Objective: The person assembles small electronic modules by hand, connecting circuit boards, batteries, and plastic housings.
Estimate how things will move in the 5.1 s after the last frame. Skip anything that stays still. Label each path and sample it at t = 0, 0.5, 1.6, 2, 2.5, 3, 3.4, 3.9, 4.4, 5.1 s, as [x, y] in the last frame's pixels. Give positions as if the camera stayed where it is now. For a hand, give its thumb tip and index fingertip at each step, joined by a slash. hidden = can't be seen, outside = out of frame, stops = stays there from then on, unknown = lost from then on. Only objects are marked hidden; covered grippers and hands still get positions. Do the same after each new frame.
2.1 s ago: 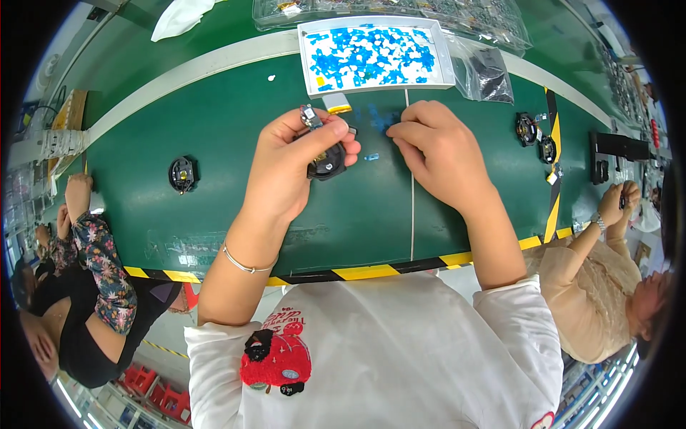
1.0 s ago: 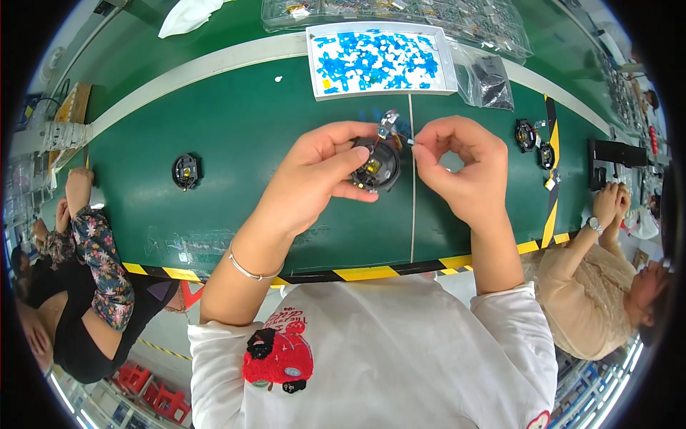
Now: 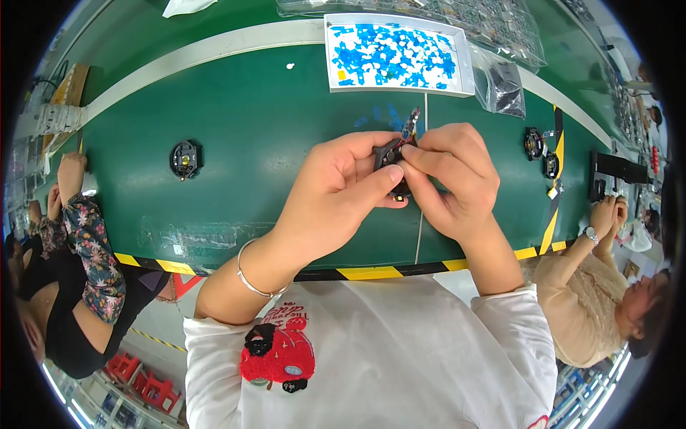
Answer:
black round watch housing with wired board and battery: [394, 169] [378, 156] [535, 169] stops
black round watch housing: [185, 159] [185, 159] [185, 159] [185, 159] [185, 159] [185, 159] [185, 159] [185, 159] [185, 159] [198, 169]
circuit board with wired battery: hidden hidden [463, 191] [407, 167] [384, 174] [389, 180] [390, 177] [393, 181] [396, 144] [453, 149]
left hand: [398, 168]/[408, 139] [378, 138]/[389, 132] [444, 186]/[448, 181] [396, 167]/[414, 160] [393, 172]/[407, 167] [401, 182]/[412, 167] [391, 175]/[404, 163] [387, 176]/[395, 171] [389, 153]/[401, 120] [199, 162]/[187, 151]
right hand: [413, 162]/[414, 151] [436, 146]/[423, 139] [535, 127]/[536, 119] [422, 172]/[421, 161] [400, 157]/[391, 153] [403, 168]/[392, 151] [415, 159]/[422, 146] [415, 161]/[419, 161] [406, 153]/[410, 129] [464, 147]/[464, 130]

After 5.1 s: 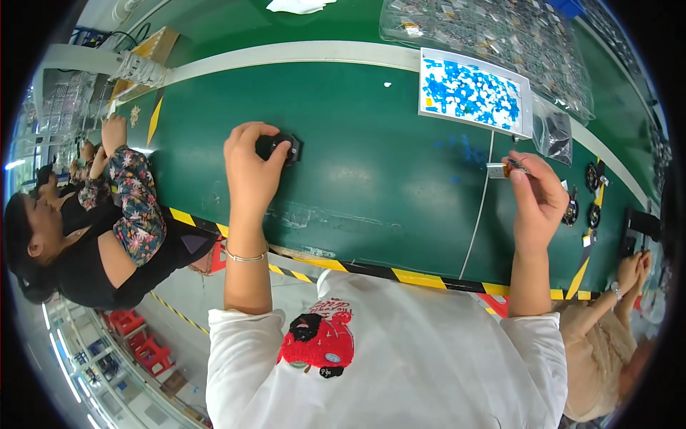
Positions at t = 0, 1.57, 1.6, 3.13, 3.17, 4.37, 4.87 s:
black round watch housing: [279, 149] [475, 167] [475, 167] [463, 176] [463, 176] [459, 183] [448, 191]
circuit board with wired battery: [508, 167] [507, 181] [508, 181] [495, 172] [495, 172] [486, 175] [472, 182]
left hand: [278, 145]/[270, 131] [469, 167]/[481, 145] [469, 167]/[481, 146] [463, 170]/[475, 163] [462, 169]/[475, 163] [459, 172]/[469, 173] [470, 204]/[464, 198]
right hand: [515, 173]/[516, 158] [491, 179]/[501, 167] [491, 180]/[501, 168] [482, 180]/[486, 165] [481, 180]/[486, 166] [498, 177]/[498, 165] [492, 187]/[494, 179]

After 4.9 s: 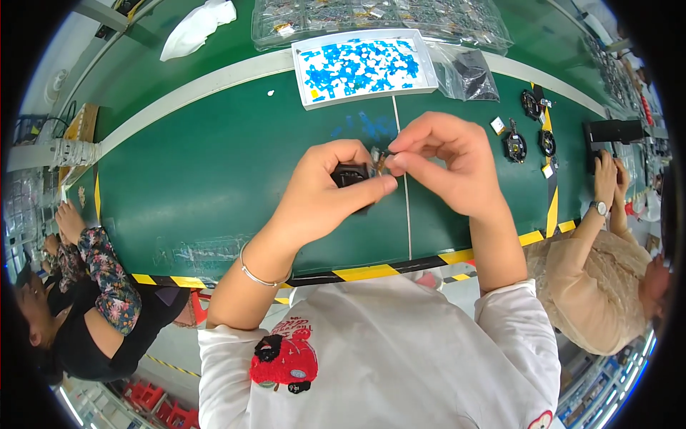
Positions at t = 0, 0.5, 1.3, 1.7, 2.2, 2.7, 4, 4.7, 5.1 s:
black round watch housing: [352, 180] [342, 174] [346, 179] [348, 181] [325, 166] [352, 177] [369, 164] [369, 168] [364, 160]
circuit board with wired battery: [378, 161] [349, 147] [339, 138] [351, 148] [328, 136] [356, 145] [380, 127] [383, 131] [369, 116]
left hand: [385, 184]/[379, 179] [369, 155]/[372, 155] [358, 148]/[364, 144] [369, 160]/[370, 157] [350, 143]/[351, 145] [361, 152]/[376, 150] [375, 188]/[378, 140] [371, 186]/[374, 144] [354, 163]/[373, 133]
right hand: [401, 158]/[400, 149] [392, 146]/[392, 138] [383, 162]/[380, 151] [392, 158]/[391, 151] [401, 148]/[395, 131] [401, 162]/[403, 155] [394, 159]/[400, 150] [384, 163]/[395, 148] [394, 170]/[395, 144]

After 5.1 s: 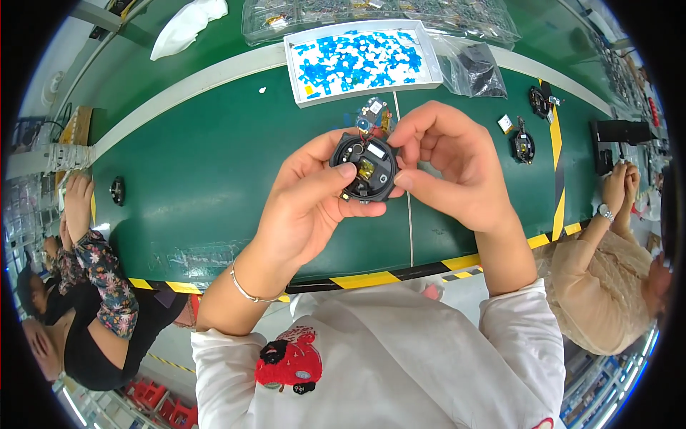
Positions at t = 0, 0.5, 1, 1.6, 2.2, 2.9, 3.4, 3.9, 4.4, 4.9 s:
black round watch housing: [366, 167] [409, 151] [552, 144] [572, 149] stops
circuit board with wired battery: [371, 116] [408, 115] hidden hidden hidden hidden hidden hidden hidden hidden
clear plastic compartment tray: [381, 11] [381, 11] [381, 11] [381, 11] outside [370, 3] [347, 290] [336, 291] [309, 200] [290, 275]
pile of circuit boards with batteries: hidden hidden hidden hidden outside outside [318, 170] [318, 227] [329, 217] [318, 222]
left hand: [354, 169]/[376, 134] [375, 189]/[371, 132] [333, 157]/[344, 131] outside outside outside [128, 271]/[128, 211] [133, 295]/[148, 263] [136, 272]/[146, 237] [60, 205]/[79, 175]
right hand: [399, 177]/[400, 148] [431, 144]/[432, 134] [521, 137]/[535, 117] outside outside outside [566, 172]/[553, 176] [530, 229]/[534, 197] [552, 207]/[541, 185] [601, 172]/[600, 137]

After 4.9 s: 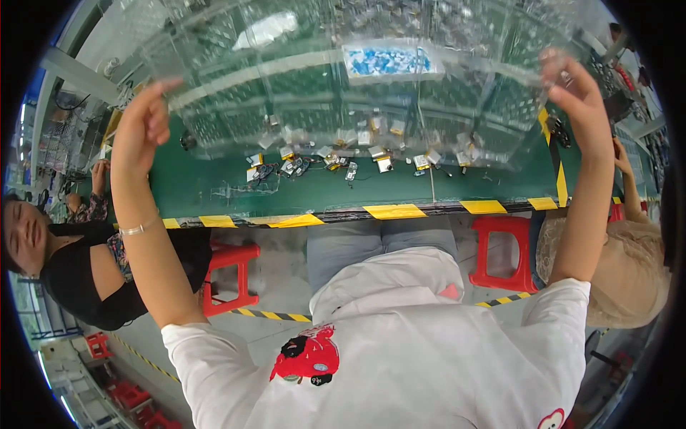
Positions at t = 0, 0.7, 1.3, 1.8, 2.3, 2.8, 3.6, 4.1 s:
clear plastic compartment tray: [354, 75] [549, 1] [521, 26] [522, 38] [521, 36] [528, 32] [524, 48] [524, 48]
pile of circuit boards with batteries: [354, 159] [378, 145] [394, 144] [401, 145] [412, 144] [415, 142] [392, 134] [400, 134]
left hand: [158, 84]/[178, 81] [277, 169]/[262, 124] [311, 178]/[297, 125] [318, 180]/[309, 125] [346, 186]/[342, 124] [363, 191]/[361, 127] [379, 196]/[391, 140] [207, 142]/[184, 128]
right hand: [547, 84]/[541, 67] [585, 54]/[589, 56] [551, 79]/[551, 77] [546, 78]/[538, 72] [534, 77]/[527, 62] [514, 50]/[515, 41] [411, 174]/[411, 117] [429, 118]/[425, 109]

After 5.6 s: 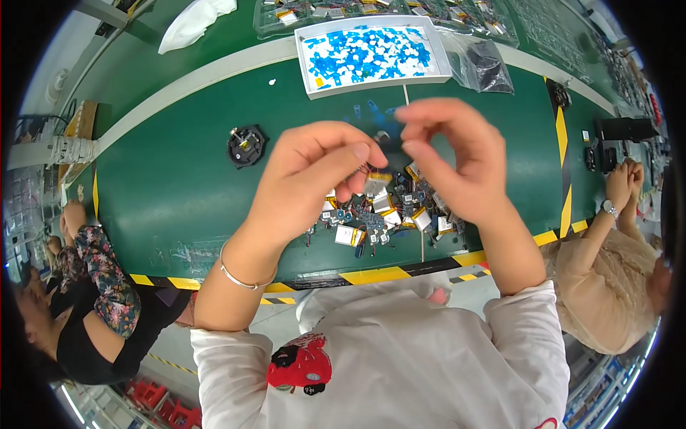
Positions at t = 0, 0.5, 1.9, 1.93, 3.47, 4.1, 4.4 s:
black round watch housing: [247, 146] [247, 146] [247, 146] [247, 146] [364, 164] [363, 167] [355, 167]
circuit board with wired battery: [372, 180] [384, 207] [383, 175] [378, 173] [420, 168] [419, 169] [415, 176]
left hand: [362, 145]/[378, 159] [382, 176]/[398, 191] [379, 169]/[389, 163] [375, 163]/[387, 150] [367, 164]/[379, 140] [369, 164]/[379, 145] [373, 160]/[378, 149]
right hand: [404, 154]/[396, 139] [404, 176]/[396, 165] [428, 86]/[430, 58] [424, 94]/[426, 63] [404, 171]/[407, 159] [400, 170]/[403, 158] [398, 170]/[400, 160]

